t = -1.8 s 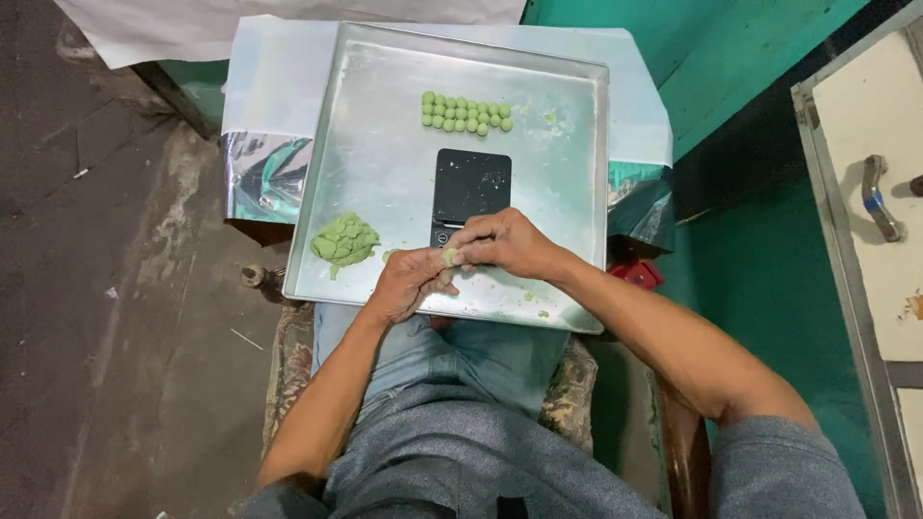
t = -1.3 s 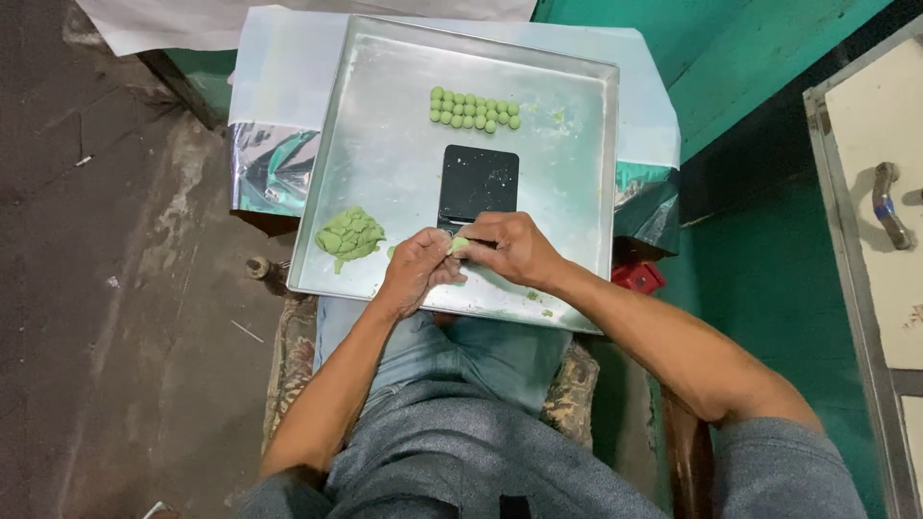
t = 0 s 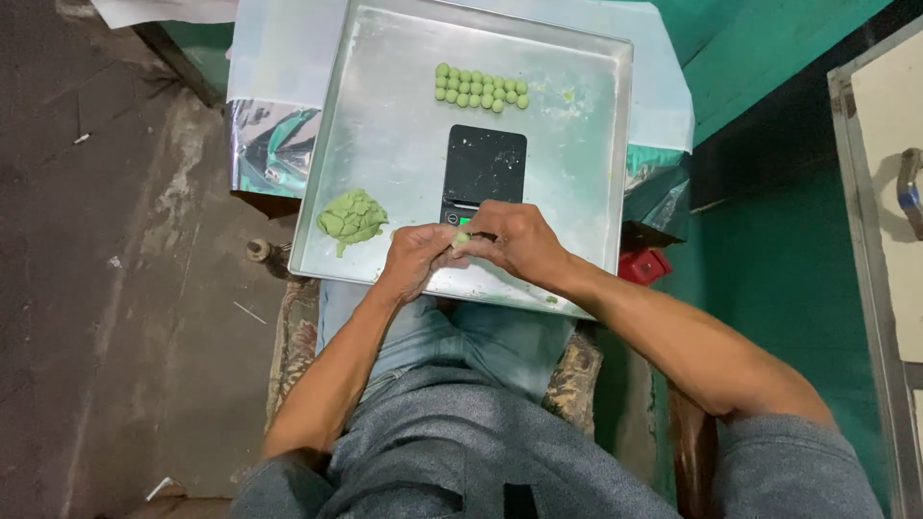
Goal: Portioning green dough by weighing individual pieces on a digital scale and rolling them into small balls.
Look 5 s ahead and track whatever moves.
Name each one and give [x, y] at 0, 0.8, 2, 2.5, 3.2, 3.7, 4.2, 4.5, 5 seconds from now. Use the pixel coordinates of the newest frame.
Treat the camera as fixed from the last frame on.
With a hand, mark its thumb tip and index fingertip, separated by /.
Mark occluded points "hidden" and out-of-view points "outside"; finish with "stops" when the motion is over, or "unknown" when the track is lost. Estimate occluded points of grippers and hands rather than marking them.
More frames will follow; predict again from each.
left hand: [453, 230]/[462, 235] [446, 234]/[458, 232] [467, 238]/[480, 253] [458, 227]/[469, 257] [464, 228]/[489, 251] [455, 248]/[458, 248] [471, 245]/[475, 253] [460, 229]/[477, 240] [472, 249]/[456, 192]
right hand: [455, 250]/[462, 232] [462, 238]/[454, 231] [466, 250]/[473, 250] [461, 249]/[473, 248] [448, 248]/[467, 251] [447, 261]/[442, 242] [458, 253]/[450, 242] [472, 242]/[459, 225] [462, 223]/[473, 245]

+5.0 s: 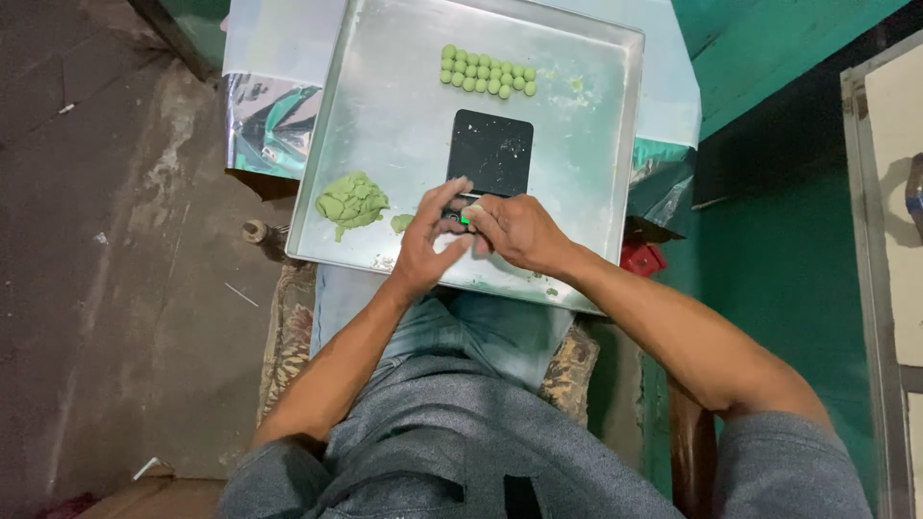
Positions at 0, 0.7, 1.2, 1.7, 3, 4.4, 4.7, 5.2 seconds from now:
small green dough ball: hidden [445, 213] hidden hidden [467, 233] [497, 182] [502, 176] [507, 172]
left hand: [476, 238]/[462, 179] [429, 208]/[446, 205] [435, 204]/[453, 213] [435, 197]/[451, 225] [474, 222]/[490, 254] [434, 194]/[458, 225] stops
right hand: [468, 211]/[477, 235] [474, 211]/[477, 239] [476, 233]/[472, 226] [477, 244]/[472, 233] [462, 248]/[461, 238] [488, 192]/[491, 173] [492, 180]/[485, 171] [492, 182]/[492, 169]

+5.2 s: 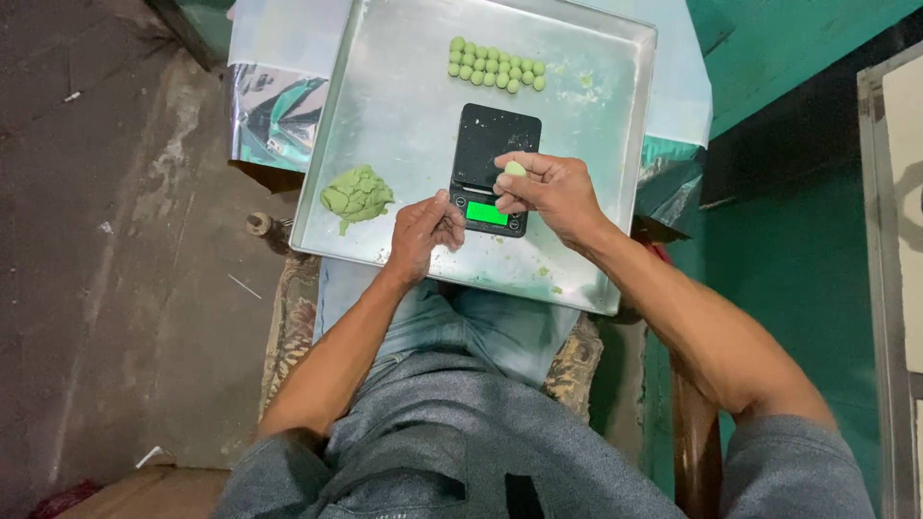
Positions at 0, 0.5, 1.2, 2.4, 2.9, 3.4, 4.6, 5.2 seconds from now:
small green dough ball: [515, 169] [505, 174] hidden [534, 155] [566, 123] [577, 129] hidden [447, 211]
left hand: [443, 192]/[463, 221] [443, 191]/[462, 219] [443, 191]/[462, 219] [457, 197]/[467, 223] [480, 222]/[482, 237] [481, 228]/[480, 246] [457, 248]/[473, 197] [450, 215]/[459, 204]
right hand: [500, 178]/[500, 165] [505, 175]/[497, 169] [506, 176]/[505, 174] [521, 165]/[527, 147] [568, 119]/[565, 125] [561, 130]/[569, 116] [481, 219]/[470, 240] [471, 220]/[457, 243]

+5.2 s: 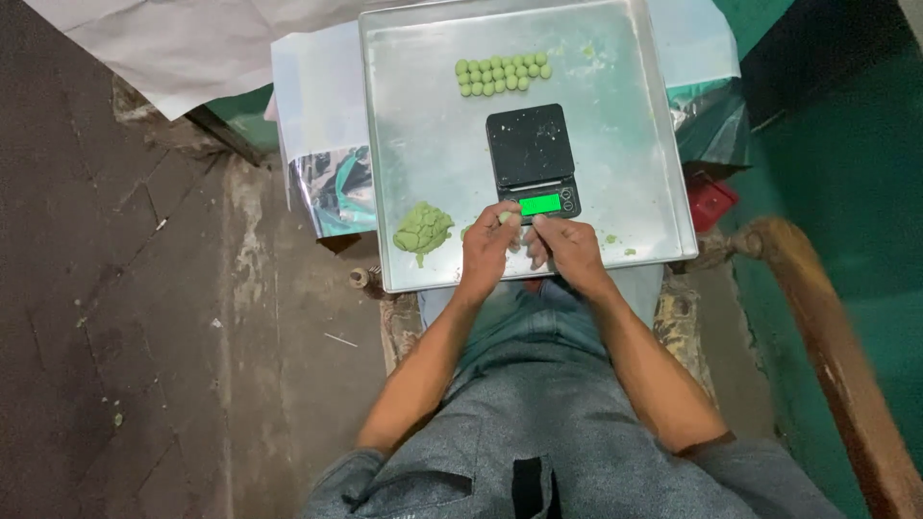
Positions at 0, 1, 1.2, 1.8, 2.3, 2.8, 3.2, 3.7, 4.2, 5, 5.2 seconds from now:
small green dough ball: [506, 216] [503, 213] hidden hidden hidden hidden [476, 272] [585, 133] [545, 83] [531, 80] [531, 80]
small green dough lump: [466, 234] [466, 234] [466, 234] [466, 234] [466, 234] [466, 234] [466, 234] hidden hidden [479, 237] [485, 239]
left hand: [511, 218]/[515, 207] [509, 215]/[515, 202] [492, 208]/[509, 214] [503, 218]/[528, 184] [481, 235]/[498, 237] [501, 262]/[501, 232] [493, 279]/[469, 234] [494, 245]/[490, 223] [462, 248]/[472, 226] [481, 244]/[475, 226] [488, 246]/[483, 224]
right hand: [532, 217]/[525, 242] [531, 218]/[527, 229] [533, 220]/[528, 229] [476, 208]/[511, 188] [454, 228]/[469, 162] [499, 224]/[507, 166] [474, 284]/[470, 269] [580, 136]/[588, 121] [543, 88]/[543, 77] [535, 130]/[540, 130] [509, 230]/[501, 212]

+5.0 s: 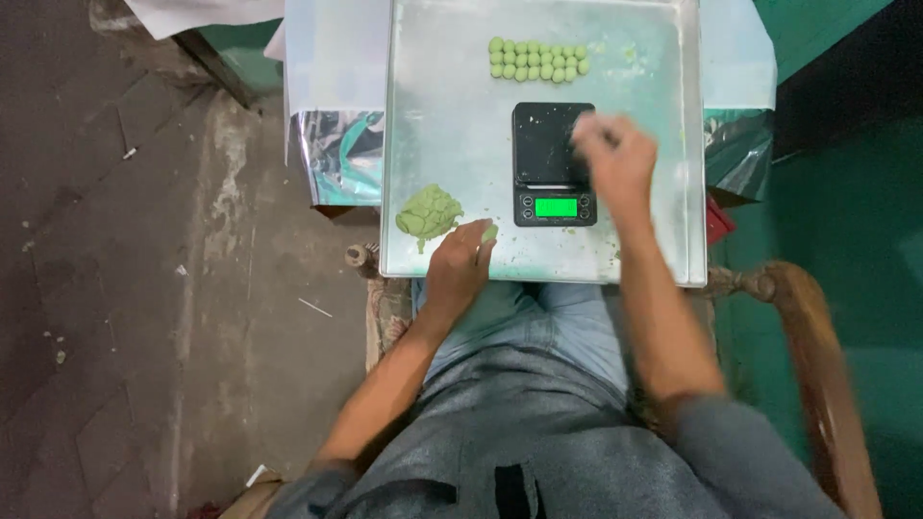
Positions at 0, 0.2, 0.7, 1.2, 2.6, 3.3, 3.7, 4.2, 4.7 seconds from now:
small green dough lump: [490, 232] [497, 236] [504, 252] [506, 241] [562, 167] [505, 236] [503, 239] [510, 248] hidden
left hand: [492, 240]/[488, 220] [500, 244]/[499, 221] [504, 258]/[499, 242] [509, 246]/[497, 234] [490, 234]/[494, 217] [502, 251]/[498, 224] [496, 241]/[500, 225] [503, 239]/[501, 237] [503, 243]/[507, 247]
right hand: [574, 130]/[577, 131] [526, 232]/[523, 211] [502, 254]/[509, 246] [510, 238]/[514, 233] [573, 179]/[565, 159] [508, 250]/[512, 232] [505, 250]/[510, 226] [509, 258]/[515, 250] [504, 257]/[512, 223]

